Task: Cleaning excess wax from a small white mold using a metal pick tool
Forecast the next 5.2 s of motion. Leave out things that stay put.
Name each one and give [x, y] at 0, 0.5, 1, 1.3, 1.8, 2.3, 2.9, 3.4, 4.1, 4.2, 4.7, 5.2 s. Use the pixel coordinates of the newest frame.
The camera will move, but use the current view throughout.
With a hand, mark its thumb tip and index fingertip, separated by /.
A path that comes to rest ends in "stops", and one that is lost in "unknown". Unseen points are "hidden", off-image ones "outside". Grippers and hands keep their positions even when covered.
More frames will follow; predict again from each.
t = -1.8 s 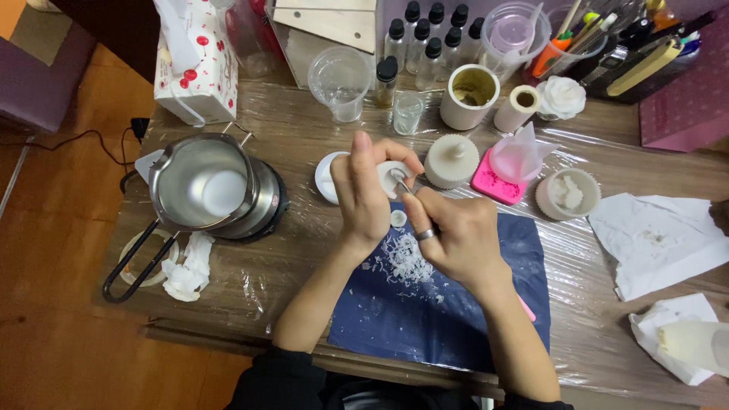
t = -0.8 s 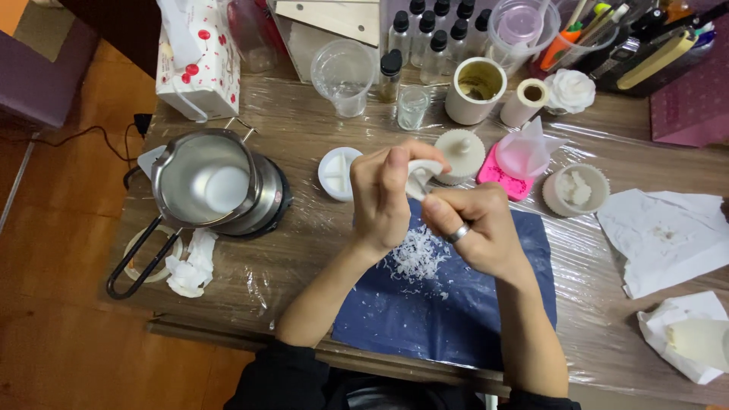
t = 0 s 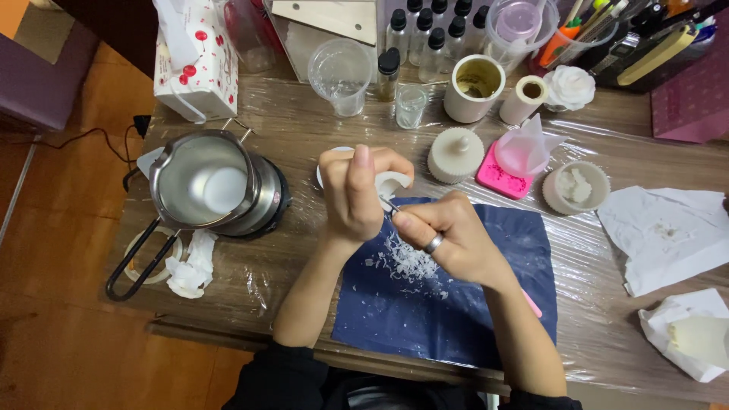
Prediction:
small white wax mold piece: [391, 184] [399, 179] [385, 181] [387, 196] [400, 207] [408, 209] [412, 203] [405, 191] [404, 196] [402, 197] [407, 210] [403, 227]
metal pick tool: [390, 207] [410, 186] [405, 204] [440, 216] [468, 204] [448, 230] [450, 209] [452, 199] [447, 200] [453, 209] [425, 222] [428, 232]
left hand: [375, 170]/[409, 178] [375, 151]/[415, 173] [364, 144]/[401, 189] [443, 216]/[410, 207] [444, 211]/[429, 216] [453, 254]/[451, 202] [461, 237]/[448, 197] [459, 210]/[441, 191] [470, 206]/[437, 195] [456, 193]/[438, 198] [457, 205]/[432, 215] [463, 218]/[441, 218]
right hand: [398, 213]/[427, 251] [412, 194]/[441, 226] [426, 215]/[441, 234] [470, 213]/[455, 205] [482, 207]/[478, 188] [465, 252]/[447, 223] [492, 237]/[458, 209] [487, 206]/[456, 184] [477, 210]/[465, 211] [485, 215]/[457, 201] [479, 271]/[474, 263] [492, 220]/[466, 222]

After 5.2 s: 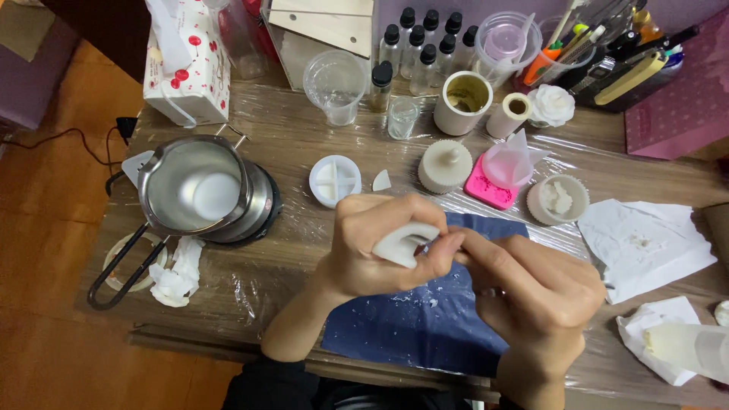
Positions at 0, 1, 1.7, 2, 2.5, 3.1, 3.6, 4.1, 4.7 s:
small white wax mold piece: [403, 243] [395, 255] [396, 230] [395, 235] [404, 228] [399, 226] [407, 237] [412, 255] [373, 239]
metal pick tool: [426, 246] [414, 255] [412, 227] [414, 235] [445, 228] [418, 227] [433, 242] [453, 263] [411, 233]
left hand: [462, 234]/[441, 233] [448, 238]/[437, 240] [430, 220]/[421, 217] [434, 225]/[424, 223] [465, 254]/[445, 218] [451, 216]/[434, 211] [462, 262]/[439, 223] [459, 339]/[439, 246] [328, 232]/[417, 223]
right hand: [488, 236]/[463, 237] [490, 250]/[444, 239] [443, 240]/[441, 257] [428, 249]/[440, 275] [499, 274]/[456, 230] [480, 231]/[443, 222] [485, 282]/[475, 284] [470, 270]/[455, 267] [442, 231]/[420, 232]

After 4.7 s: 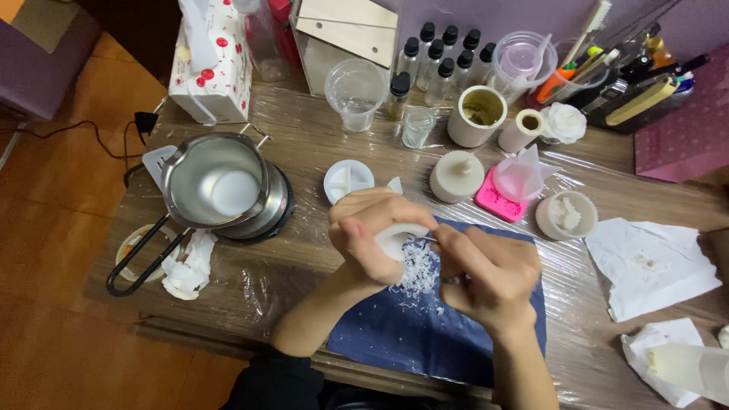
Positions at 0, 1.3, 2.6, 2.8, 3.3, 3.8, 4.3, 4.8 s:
small white wax mold piece: [396, 239] [444, 225] [431, 228] [429, 237] [421, 246] [420, 247] [412, 243] [404, 238]
metal pick tool: [427, 238] [469, 253] [451, 245] [459, 252] [435, 264] [441, 256] [429, 248] [412, 250]
left hand: [358, 229]/[436, 227] [434, 198]/[455, 227] [407, 219]/[447, 229] [404, 236]/[449, 237] [395, 241]/[442, 246] [400, 235]/[442, 250] [393, 220]/[437, 243] [386, 213]/[427, 243]
right hand: [458, 237]/[436, 237] [481, 257]/[474, 261] [489, 270]/[458, 233] [473, 269]/[464, 251] [449, 280]/[443, 268] [450, 258]/[452, 257] [443, 252]/[450, 277] [438, 259]/[426, 266]

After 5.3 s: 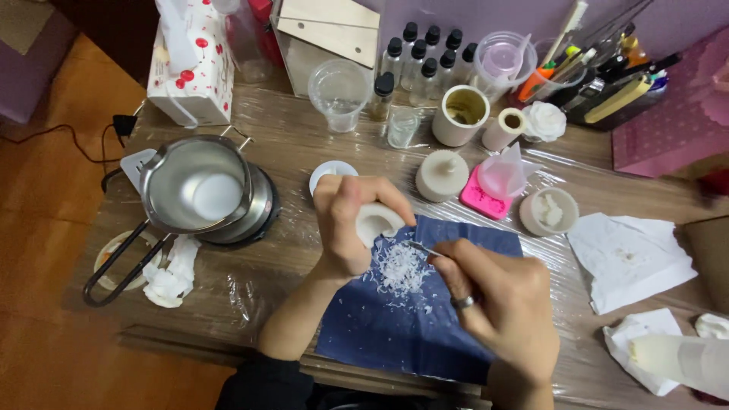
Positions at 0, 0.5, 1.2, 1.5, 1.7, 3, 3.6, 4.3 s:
small white wax mold piece: [377, 222] [409, 223] [375, 232] [386, 233] [393, 228] [371, 221] stops
metal pick tool: [425, 248] [433, 233] [404, 247] [419, 250] [421, 235] [382, 232] [381, 235] [381, 240]
left hand: [353, 182]/[412, 227] [392, 198]/[437, 210] [346, 198]/[407, 234] [362, 205]/[411, 231] [372, 206]/[419, 223] [337, 189]/[396, 222] [334, 186]/[398, 220] [343, 179]/[400, 227]
right hand: [440, 264]/[435, 263] [456, 243]/[449, 223] [431, 267]/[415, 251] [439, 254]/[431, 238] [442, 240]/[433, 221] [398, 246]/[390, 229] [391, 251]/[385, 232] [386, 254]/[378, 264]

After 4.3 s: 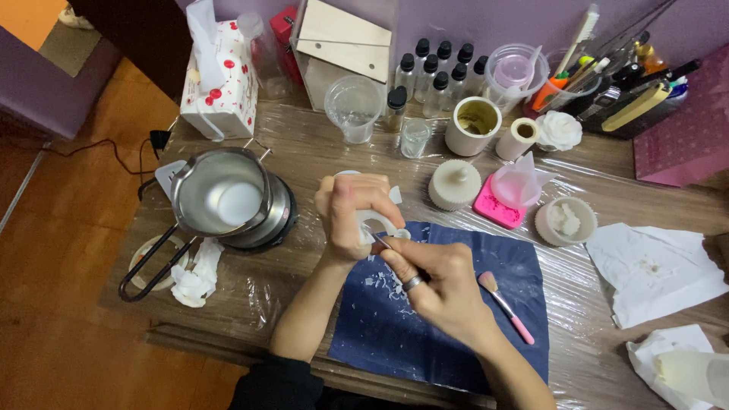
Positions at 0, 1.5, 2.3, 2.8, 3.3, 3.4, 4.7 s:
small white wax mold piece: [372, 223] [416, 242] [444, 228] [441, 227] [415, 221] [412, 218] [409, 245]
metal pick tool: [382, 241] [440, 256] [489, 240] [486, 237] [485, 241] [484, 240] [500, 252]
left hand: [342, 183]/[400, 229] [405, 214]/[426, 241] [456, 233]/[485, 224] [466, 239]/[481, 221] [436, 217]/[473, 206] [434, 222]/[471, 214] [445, 243]/[457, 246]
right hand: [386, 254]/[380, 265] [442, 259]/[451, 269] [493, 243]/[499, 251] [487, 240]/[495, 250] [494, 243]/[501, 253] [491, 245]/[499, 255] [508, 254]/[508, 258]

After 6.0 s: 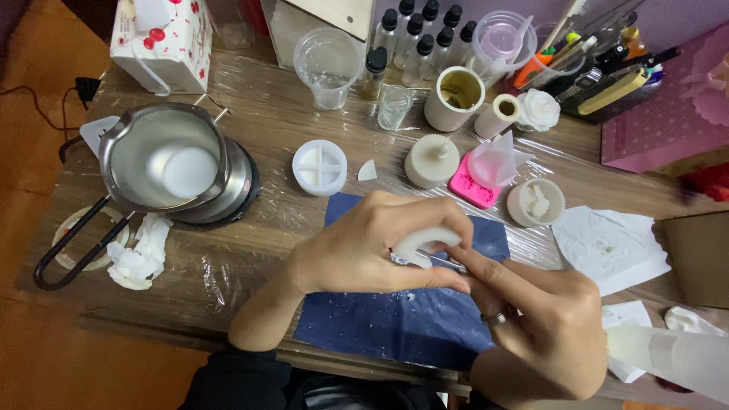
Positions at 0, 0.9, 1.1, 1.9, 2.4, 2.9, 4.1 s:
small white wax mold piece: [421, 245] [439, 230] [437, 216] [414, 187] [405, 223] [410, 240] [408, 230]
metal pick tool: [444, 261] [455, 245] [459, 226] [445, 192] [433, 237] [431, 248] [433, 237]
left hand: [465, 290]/[460, 250] [469, 263]/[463, 221] [470, 235]/[464, 202] [464, 202]/[442, 182] [442, 262]/[433, 211] [444, 271]/[437, 230] [442, 254]/[432, 219]
right hand: [474, 280]/[454, 253] [474, 263]/[473, 279] [480, 236]/[474, 257] [483, 199]/[475, 204] [458, 251]/[445, 252] [453, 265]/[426, 262] [462, 249]/[442, 242]

